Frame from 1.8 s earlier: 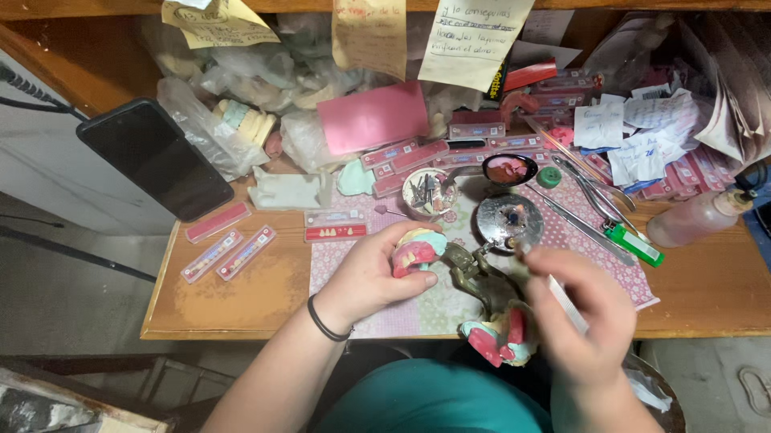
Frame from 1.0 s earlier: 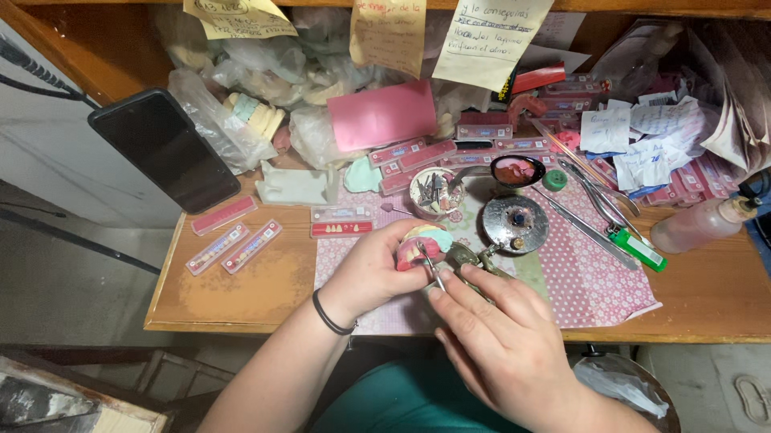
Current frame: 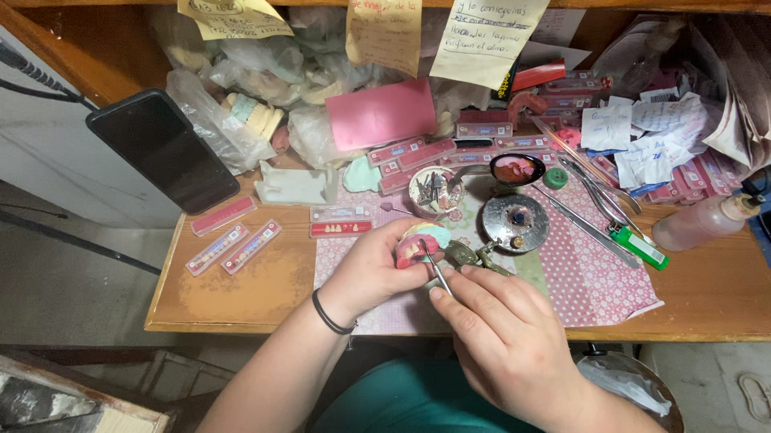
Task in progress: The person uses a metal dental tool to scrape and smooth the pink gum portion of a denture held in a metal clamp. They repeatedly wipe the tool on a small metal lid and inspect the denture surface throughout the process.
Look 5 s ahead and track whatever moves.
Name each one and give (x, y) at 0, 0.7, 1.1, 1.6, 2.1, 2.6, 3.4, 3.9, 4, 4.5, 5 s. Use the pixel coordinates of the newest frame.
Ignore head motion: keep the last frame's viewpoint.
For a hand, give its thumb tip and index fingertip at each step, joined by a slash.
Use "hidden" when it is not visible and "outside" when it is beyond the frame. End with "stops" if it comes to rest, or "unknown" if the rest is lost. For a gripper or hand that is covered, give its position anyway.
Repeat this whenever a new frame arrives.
metal dental articulator with pink wax denture casts: (457, 255) (457, 254) (458, 254) (457, 254) (458, 254) (466, 263) (458, 253) (470, 270) (471, 269) (463, 265) (463, 254)
slim double-ended metal wax carver: (442, 281) (444, 279) (448, 276) (445, 274) (446, 272) (556, 302) (471, 295) (596, 233) (604, 212) (599, 213) (593, 237)
left hand: (431, 268)/(442, 236) (433, 268)/(442, 237) (433, 266)/(442, 229) (429, 268)/(441, 229) (430, 267)/(443, 228) (438, 269)/(441, 229) (434, 269)/(442, 231) (436, 271)/(439, 233) (431, 268)/(437, 227) (416, 247)/(414, 214) (411, 215)/(421, 181)
right hand: (458, 320)/(434, 293) (465, 322)/(439, 291) (464, 322)/(445, 290) (462, 321)/(442, 288) (466, 318)/(443, 286) (520, 295)/(508, 281) (471, 310)/(461, 288) (576, 217)/(577, 202) (586, 207)/(587, 194) (591, 213)/(586, 202) (596, 260)/(594, 230)

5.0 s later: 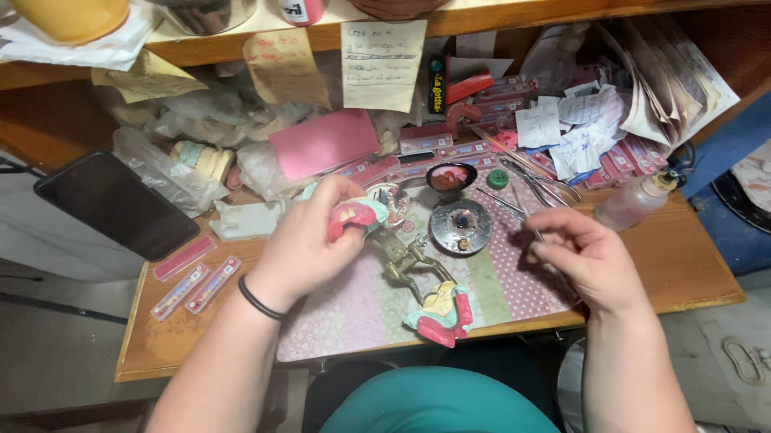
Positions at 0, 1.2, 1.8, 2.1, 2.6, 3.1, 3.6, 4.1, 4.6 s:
metal dental articulator with pink wax denture casts: (405, 262) (426, 251) (401, 267) (403, 277) (398, 276) (399, 282) (399, 282) stops
slim double-ended metal wax carver: (532, 229) (523, 241) stops
translucent pinkish alcohol torch bottle: (631, 202) (631, 202) (631, 202) (636, 200) (571, 244) (488, 271) (491, 271) (622, 222) (664, 213)
left hand: (350, 233)/(358, 199) (405, 214)/(396, 181) (417, 232)/(441, 200) (427, 244)/(457, 221) (431, 233)/(451, 212) (436, 236)/(451, 216) (437, 236)/(453, 217) (436, 232)/(446, 215) (436, 238)/(443, 219)
right hand: (536, 250)/(531, 222) (521, 260)/(513, 266) (539, 250)/(539, 252) (618, 211)/(685, 173) (536, 258)/(594, 217) (459, 294)/(499, 244) (463, 293)/(503, 246) (594, 227)/(648, 193) (651, 220)/(724, 195)

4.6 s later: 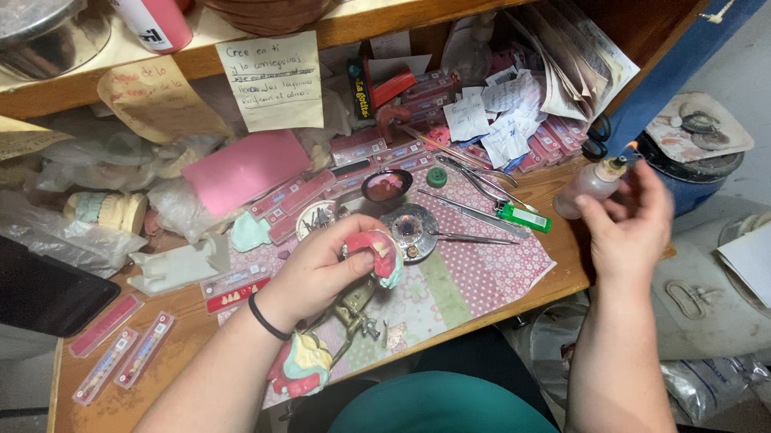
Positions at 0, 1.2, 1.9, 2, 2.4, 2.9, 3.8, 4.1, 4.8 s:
flat metal wax knife: (488, 219) (471, 207) (408, 260) (406, 261) (403, 260) (401, 259) (400, 258) (398, 258) (474, 173)
right hand: (580, 196)/(638, 164) (486, 221)/(483, 204) (415, 267)/(440, 269) (412, 268)/(441, 269) (408, 268)/(444, 262) (407, 269)/(442, 262) (411, 268)/(424, 269) (408, 270)/(419, 270) (480, 159)/(483, 158)

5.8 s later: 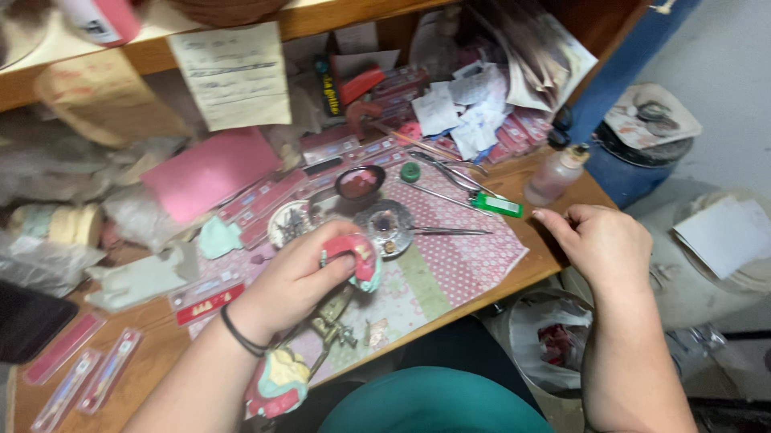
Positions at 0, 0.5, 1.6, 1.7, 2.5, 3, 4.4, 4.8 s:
metal dental articulator with pink wax denture casts: (325, 316) (349, 294) (336, 306) (334, 320) (292, 320) (272, 311) (330, 319) (331, 319)
flat metal wax knife: (569, 220) (717, 286) (702, 269) (614, 254) (476, 227) stops
left hand: (354, 258)/(366, 241) (359, 255)/(367, 235) (344, 262)/(350, 238) (346, 272)/(352, 242) (281, 268)/(271, 239) (252, 274)/(236, 224) (352, 360)/(327, 276) (353, 355)/(328, 275)
right hand: (540, 212)/(572, 242) (687, 294)/(689, 295) (690, 264)/(694, 287) (610, 265)/(605, 243) (399, 281)/(402, 275) (314, 402)/(306, 324) (364, 356)/(370, 273) (361, 363)/(369, 275)

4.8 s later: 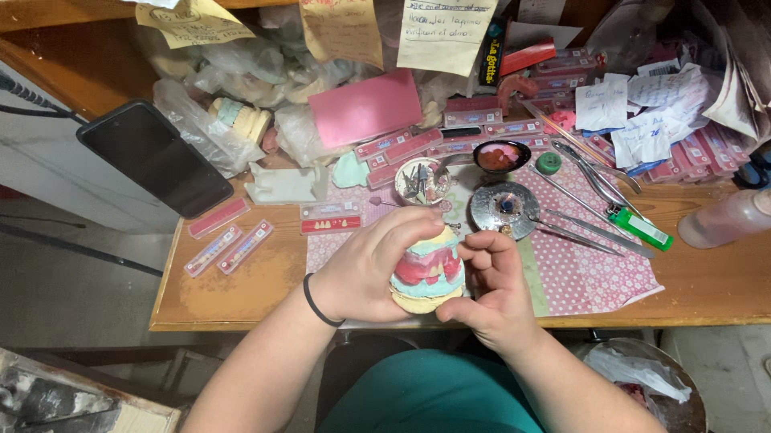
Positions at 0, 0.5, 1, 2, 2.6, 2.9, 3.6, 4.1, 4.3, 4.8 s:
metal dental articulator with pink wax denture casts: (428, 267) (428, 267) (430, 267) (433, 281) (428, 287) (424, 285) (409, 267) (416, 267) stops
slim double-ended metal wax carver: (578, 238) (578, 238) (578, 238) (578, 238) (578, 238) (578, 238) (578, 238) (558, 232) (560, 233) (547, 250)
left hand: (440, 306)/(447, 223) (442, 306)/(445, 224) (444, 305)/(445, 227) (427, 335)/(443, 268) (432, 337)/(444, 256) (424, 318)/(441, 247) (415, 250)/(400, 200) (418, 237)/(447, 209) (430, 243)/(462, 218) (446, 239)/(474, 227)
right hand: (439, 318)/(472, 242) (437, 321)/(473, 246) (439, 322)/(473, 247) (447, 311)/(456, 239) (450, 317)/(454, 245) (446, 317)/(451, 234) (440, 339)/(444, 253) (560, 240)/(568, 242) (575, 241)/(574, 243) (557, 255)/(578, 225)

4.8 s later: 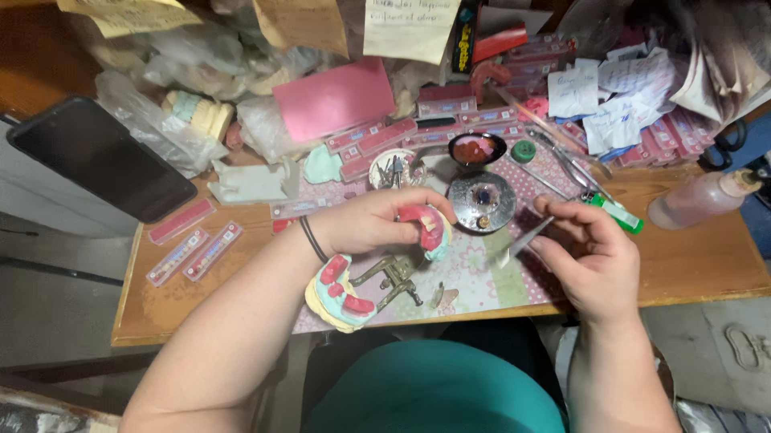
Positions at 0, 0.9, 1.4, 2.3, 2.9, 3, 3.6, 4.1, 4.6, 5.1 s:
slim double-ended metal wax carver: (525, 239) (499, 323) (598, 233) (553, 172) (523, 230) (510, 234) (498, 245) (557, 174) (513, 226) (511, 235)
right hand: (536, 244)/(555, 213) (472, 335)/(457, 308) (604, 213)/(557, 198) (558, 156)/(543, 162) (539, 223)/(517, 220) (528, 231)/(505, 228) (504, 250)/(489, 242) (558, 161)/(548, 164) (524, 229)/(510, 221) (515, 242)/(504, 234)

